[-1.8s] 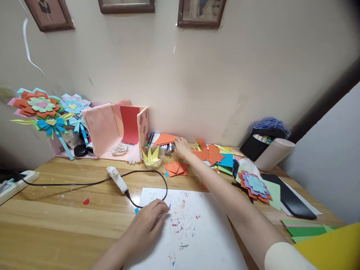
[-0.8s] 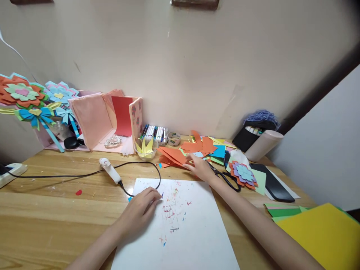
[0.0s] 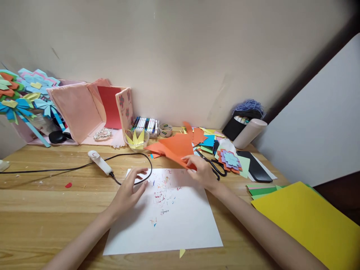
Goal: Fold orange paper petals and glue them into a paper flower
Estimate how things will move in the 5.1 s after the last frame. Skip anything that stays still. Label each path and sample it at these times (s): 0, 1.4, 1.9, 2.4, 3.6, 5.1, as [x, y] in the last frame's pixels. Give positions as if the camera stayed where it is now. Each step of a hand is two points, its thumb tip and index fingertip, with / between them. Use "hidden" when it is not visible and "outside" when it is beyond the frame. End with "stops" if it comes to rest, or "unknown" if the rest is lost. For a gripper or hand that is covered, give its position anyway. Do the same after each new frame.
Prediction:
square orange paper sheet: [177, 149] [175, 181] [175, 182] [179, 180] [182, 187] [183, 193]
left hand: [146, 182]/[150, 171] [163, 182]/[166, 172] [170, 184]/[167, 176] [178, 175]/[171, 179] [180, 169]/[181, 174] [181, 173]/[182, 179]
right hand: [190, 167]/[188, 168] [186, 177]/[193, 183] [184, 178]/[191, 184] [188, 174]/[191, 169] [187, 178]/[183, 181] [189, 175]/[188, 179]

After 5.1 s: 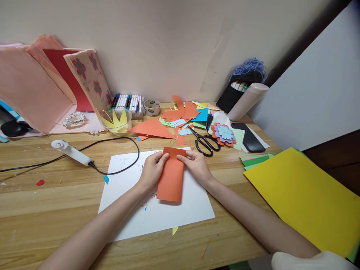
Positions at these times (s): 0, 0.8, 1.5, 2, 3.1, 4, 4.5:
square orange paper sheet: [172, 175] [171, 177] [172, 179] [170, 175] [174, 162] [171, 160] [170, 158]
left hand: [169, 155]/[171, 161] [168, 155]/[166, 166] [169, 156]/[166, 166] [166, 154]/[165, 165] [170, 158]/[172, 163] [167, 156]/[169, 160] [166, 154]/[167, 161]
right hand: [178, 156]/[178, 160] [179, 156]/[175, 154] [184, 149]/[182, 161] [176, 160]/[173, 163] [176, 159]/[174, 159] [172, 169]/[171, 167] [174, 180]/[171, 173]

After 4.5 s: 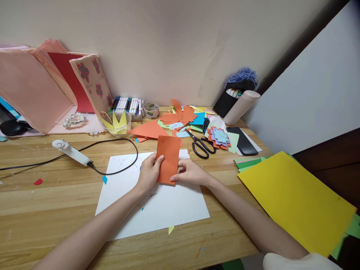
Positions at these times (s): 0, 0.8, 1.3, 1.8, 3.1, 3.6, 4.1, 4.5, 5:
square orange paper sheet: [168, 160] [177, 147] [177, 149] [174, 148] [176, 149] [172, 147] [175, 153] [181, 149] [179, 149]
left hand: [164, 156]/[164, 163] [171, 161]/[164, 150] [173, 161]/[170, 161] [171, 159]/[168, 162] [170, 160]/[169, 161] [168, 157]/[165, 160] [173, 164]/[169, 165] [164, 158]/[162, 161] [159, 154]/[159, 162]
right hand: [171, 181]/[168, 174] [178, 156]/[179, 157] [173, 162]/[171, 164] [186, 151]/[187, 154] [176, 160]/[176, 161] [196, 142]/[196, 144] [187, 152]/[184, 149] [190, 151]/[190, 150] [194, 150]/[192, 149]

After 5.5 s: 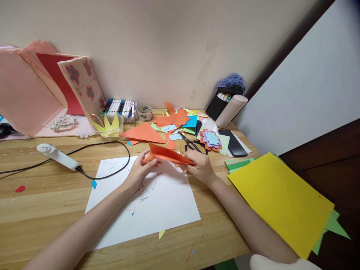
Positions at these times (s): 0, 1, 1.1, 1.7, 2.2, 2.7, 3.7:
square orange paper sheet: [168, 156] [158, 171] [157, 172] [154, 168] [157, 167] [156, 167] [159, 170]
left hand: [156, 160]/[155, 150] [151, 184]/[148, 157] [156, 201]/[158, 168] [149, 187]/[160, 176] [145, 172]/[143, 162] [144, 171]/[140, 158] [160, 163]/[153, 167]
right hand: [177, 165]/[186, 167] [171, 173]/[173, 183] [171, 177]/[172, 188] [179, 177]/[165, 176] [170, 163]/[170, 164] [168, 161]/[177, 165] [170, 158]/[174, 162]

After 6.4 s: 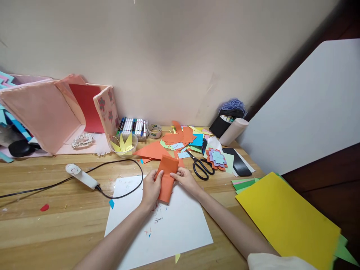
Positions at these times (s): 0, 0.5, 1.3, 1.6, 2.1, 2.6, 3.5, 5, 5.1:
square orange paper sheet: [166, 178] [168, 180] [168, 181] [168, 181] [169, 181] [172, 181] [159, 188] [159, 185] [160, 189]
left hand: [163, 171]/[165, 176] [165, 172]/[166, 176] [165, 173]/[167, 177] [165, 173]/[167, 178] [166, 174]/[167, 177] [168, 170]/[164, 166] [152, 177]/[149, 180] [161, 176]/[153, 182] [162, 175]/[153, 183]
right hand: [170, 174]/[168, 172] [173, 169]/[172, 166] [174, 170]/[172, 166] [176, 165]/[175, 170] [179, 162]/[175, 166] [174, 170]/[176, 173] [170, 174]/[169, 179] [172, 174]/[168, 172] [170, 176]/[167, 176]

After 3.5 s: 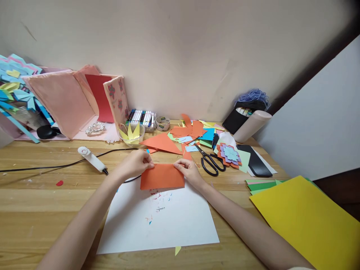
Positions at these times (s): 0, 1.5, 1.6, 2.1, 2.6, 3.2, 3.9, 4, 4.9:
square orange paper sheet: [163, 176] [162, 173] [163, 177] [159, 170] [173, 162] [170, 172] [168, 168] stops
left hand: [155, 165]/[153, 167] [164, 163]/[157, 169] [166, 163]/[157, 170] [160, 158]/[155, 164] [165, 165]/[170, 161] [168, 207]/[170, 182] [162, 176]/[159, 181] [162, 176]/[155, 182] [162, 184]/[173, 180]
right hand: [174, 164]/[174, 170] [176, 164]/[172, 162] [175, 166]/[172, 166] [177, 164]/[179, 166] [190, 150]/[186, 158] [180, 175]/[180, 185] [179, 174]/[182, 177] [178, 173]/[184, 176] [180, 171]/[182, 170]

